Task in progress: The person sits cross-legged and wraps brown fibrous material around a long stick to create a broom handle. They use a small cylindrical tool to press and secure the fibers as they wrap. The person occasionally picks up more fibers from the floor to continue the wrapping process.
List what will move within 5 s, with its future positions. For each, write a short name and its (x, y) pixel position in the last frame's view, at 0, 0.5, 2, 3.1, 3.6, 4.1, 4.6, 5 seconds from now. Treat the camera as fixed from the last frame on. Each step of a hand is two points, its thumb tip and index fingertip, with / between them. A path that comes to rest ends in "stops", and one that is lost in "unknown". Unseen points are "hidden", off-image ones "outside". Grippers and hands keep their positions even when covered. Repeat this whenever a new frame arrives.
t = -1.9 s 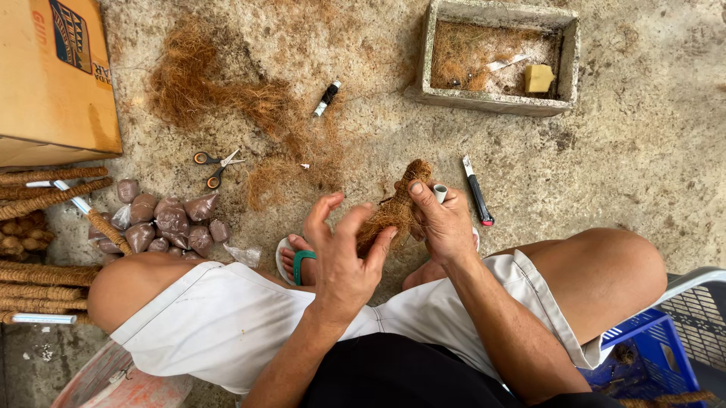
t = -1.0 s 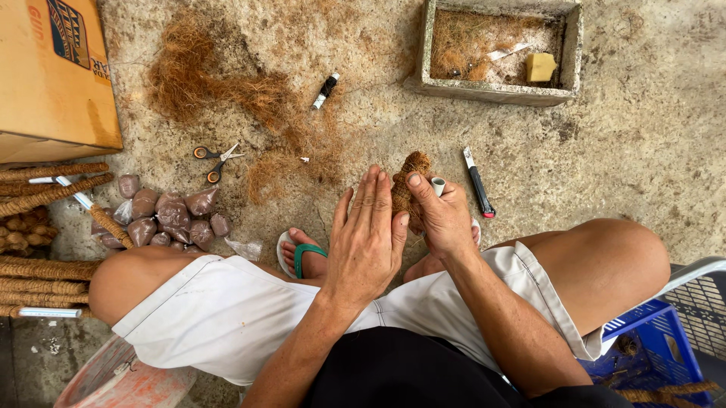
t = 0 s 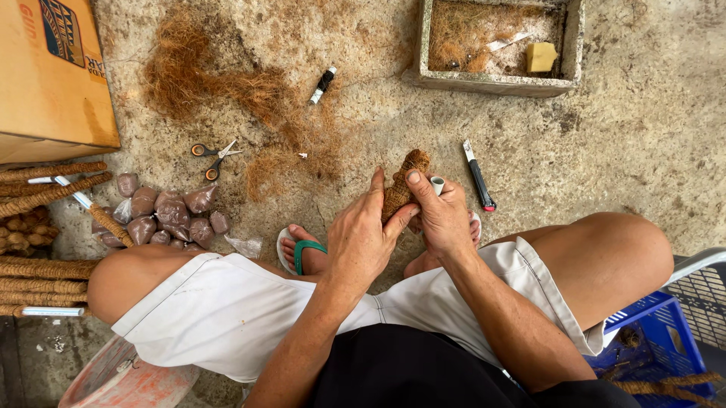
stick wrapped with brown fiber: (396, 201) (396, 201) (399, 193) (401, 193) (403, 193) (386, 213) (381, 211) (407, 225)
white tube spool with black thread: (436, 186) (435, 187) (433, 191) (434, 195) (434, 198) (444, 202) (445, 247) (418, 298)
left hand: (415, 213)/(377, 171) (421, 213)/(373, 160) (400, 214)/(377, 159) (402, 219)/(385, 192) (400, 219)/(386, 192) (396, 218)/(383, 191) (393, 212)/(377, 187) (414, 236)/(400, 218)
right hand: (416, 175)/(413, 191) (414, 177)/(411, 198) (396, 200)/(403, 198) (395, 201)/(410, 206) (399, 201)/(407, 204) (425, 199)/(433, 206) (417, 247)/(438, 250) (410, 267)/(424, 263)

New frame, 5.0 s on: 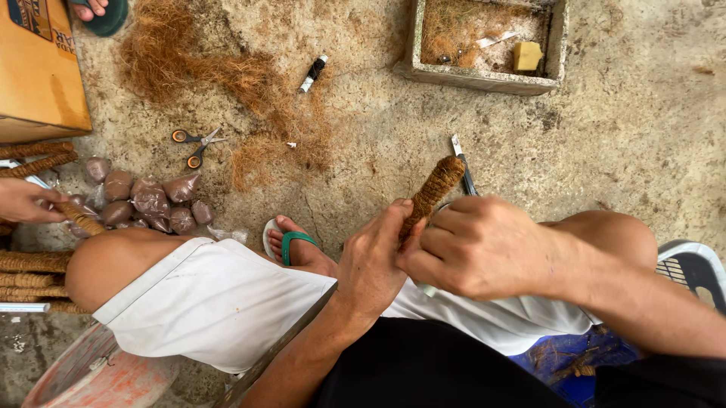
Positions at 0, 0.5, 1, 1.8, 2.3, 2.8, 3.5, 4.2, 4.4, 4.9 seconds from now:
stick wrapped with brown fiber: (415, 215) (435, 230) (411, 226) (406, 221) (421, 234) (405, 225) (402, 221) (420, 230) (425, 232) (400, 224)
white tube spool with black thread: (429, 288) (369, 190) (423, 190) (435, 304) (356, 214) (397, 189) (463, 237) (388, 246) (369, 201) (390, 194)
left hand: (422, 226)/(409, 208) (435, 250)/(422, 234) (421, 236)/(407, 220) (418, 227)/(393, 212) (429, 250)/(409, 239) (417, 236)/(394, 229) (415, 233)/(393, 217) (415, 253)/(405, 255) (429, 256)/(409, 241) (412, 236)/(388, 225)
right hand: (420, 258)/(435, 253) (363, 232)/(393, 206) (406, 188)/(419, 213) (428, 297)/(445, 288) (351, 247)/(366, 226) (375, 190)/(392, 214) (433, 249)/(444, 241) (385, 281)/(406, 242) (363, 242)/(388, 231) (372, 198)/(379, 220)

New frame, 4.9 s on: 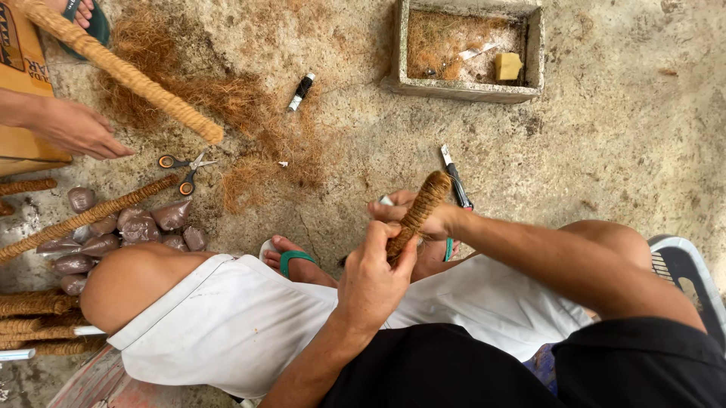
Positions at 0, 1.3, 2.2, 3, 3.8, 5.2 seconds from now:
stick wrapped with brown fiber: (406, 230) (379, 223) (376, 227) (377, 226) (376, 225) hidden
white tube spool with black thread: (388, 202) (437, 216) (441, 225) (439, 229) (421, 250) (357, 271)
left hand: (418, 240)/(395, 232) (381, 216)/(378, 211) (376, 220)/(375, 214) (388, 234)/(379, 217) (387, 226)/(375, 213) (422, 256)/(411, 251)
right hand: (371, 207)/(378, 228) (396, 217)/(396, 212) (409, 227)/(395, 220) (402, 229)/(400, 228) (393, 263)/(396, 217) (374, 267)/(371, 249)

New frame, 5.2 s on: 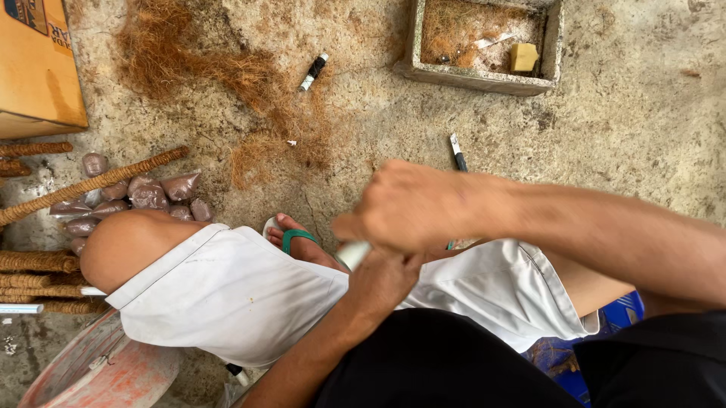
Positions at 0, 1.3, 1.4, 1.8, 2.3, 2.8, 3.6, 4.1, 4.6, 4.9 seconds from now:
stick wrapped with brown fiber: hidden (407, 241) (401, 237) (389, 227) (451, 215) (426, 272) (385, 239) (382, 234) (391, 232) (413, 292)
white tube spool with black thread: (355, 253) (424, 199) (454, 208) (473, 256) (398, 307) (353, 231) (448, 211) (470, 253) (455, 335) (362, 285)
left hand: (423, 244)/(412, 237) (419, 250)/(393, 236) (411, 249)/(387, 233) (401, 236)/(382, 221) (421, 282)/(405, 251) (433, 283)/(418, 273) (393, 254)/(379, 238) (382, 235)/(377, 222) (395, 240)/(382, 227) (393, 223)/(391, 227)
right hand: (373, 249)/(371, 232) (410, 202)/(416, 225) (431, 206)/(434, 226) (439, 258)/(461, 268) (403, 304)/(401, 283) (355, 260)/(385, 247) (435, 217)/(435, 236) (430, 258)/(450, 265) (430, 311)/(461, 303) (379, 293)/(383, 271)

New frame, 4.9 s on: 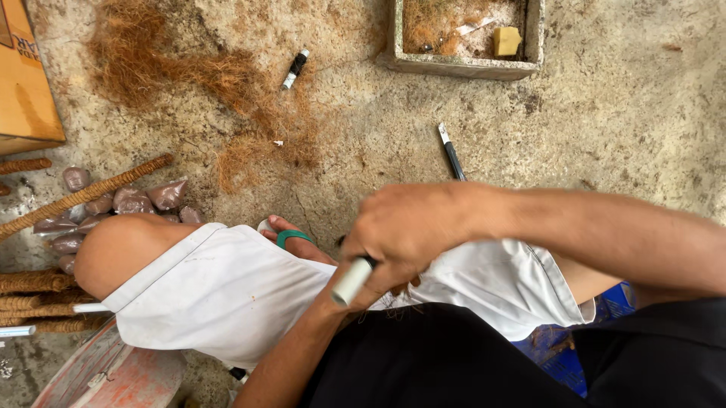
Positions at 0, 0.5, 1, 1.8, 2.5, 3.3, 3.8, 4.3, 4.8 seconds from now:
stick wrapped with brown fiber: (406, 281) (417, 256) (387, 219) (389, 213) (403, 212) (394, 219) (391, 209) (389, 207) (383, 211)
white tube spool with black thread: (355, 278) (378, 191) (468, 186) (448, 207) (461, 214) (440, 191) (438, 184) (431, 181) (427, 181)
tuft of brown coconut fiber: (228, 76) (228, 76) (228, 76) (228, 76) (228, 76) (228, 76) (228, 76) (205, 52) (183, 42)
left hand: (382, 214)/(380, 218) (419, 266)/(411, 256) (390, 224)/(380, 213) (392, 215)/(381, 201) (405, 211)/(396, 194) (342, 136)/(329, 131) (233, 104)/(219, 76) (225, 78)/(223, 62) (191, 40)/(200, 49)
right hand: (372, 284)/(375, 262) (366, 212)/(385, 223) (452, 193)/(449, 184) (428, 207)/(418, 196) (428, 210)/(446, 232) (414, 179)/(427, 207) (413, 172)/(424, 200) (409, 172)/(425, 199) (403, 173)/(419, 201)

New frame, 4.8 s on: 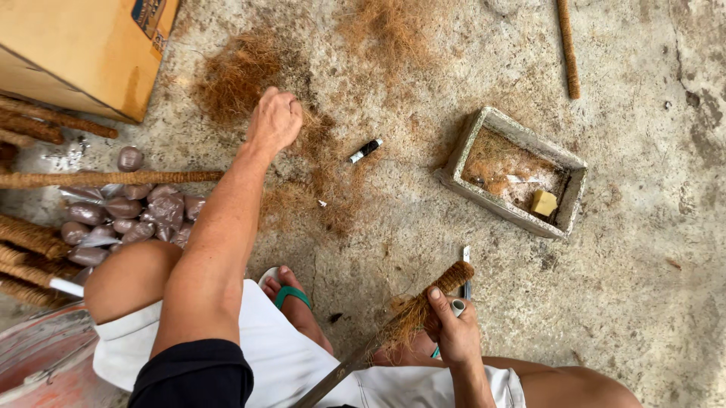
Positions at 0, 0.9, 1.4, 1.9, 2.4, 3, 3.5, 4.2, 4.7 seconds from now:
stick wrapped with brown fiber: (406, 320) (407, 338) (409, 346) (416, 342) (416, 343) (417, 341) (411, 337) (411, 336) (408, 331)
white tube spool with black thread: (457, 308) (461, 327) (466, 334) (465, 330) (463, 331) (462, 330) (461, 330) (461, 331) (470, 356)
tuft of brown coconut fiber: (286, 104) (338, 212) (378, 297) (401, 324) (402, 328) (408, 332) (396, 333) (398, 332) (393, 328)
left hand: (295, 107)/(297, 115) (398, 273)/(382, 258) (389, 325)/(386, 301) (415, 350)/(408, 330) (405, 347)/(409, 323) (417, 358)/(416, 311) (421, 353)/(414, 313) (425, 354)/(421, 357) (416, 348)/(415, 346)
right hand: (437, 291)/(444, 324) (439, 307)/(444, 340) (443, 314)/(452, 350) (441, 312)/(446, 346) (440, 313)/(447, 345) (440, 312)/(445, 344) (441, 310)/(444, 343) (440, 310)/(440, 343) (444, 339)/(437, 341)

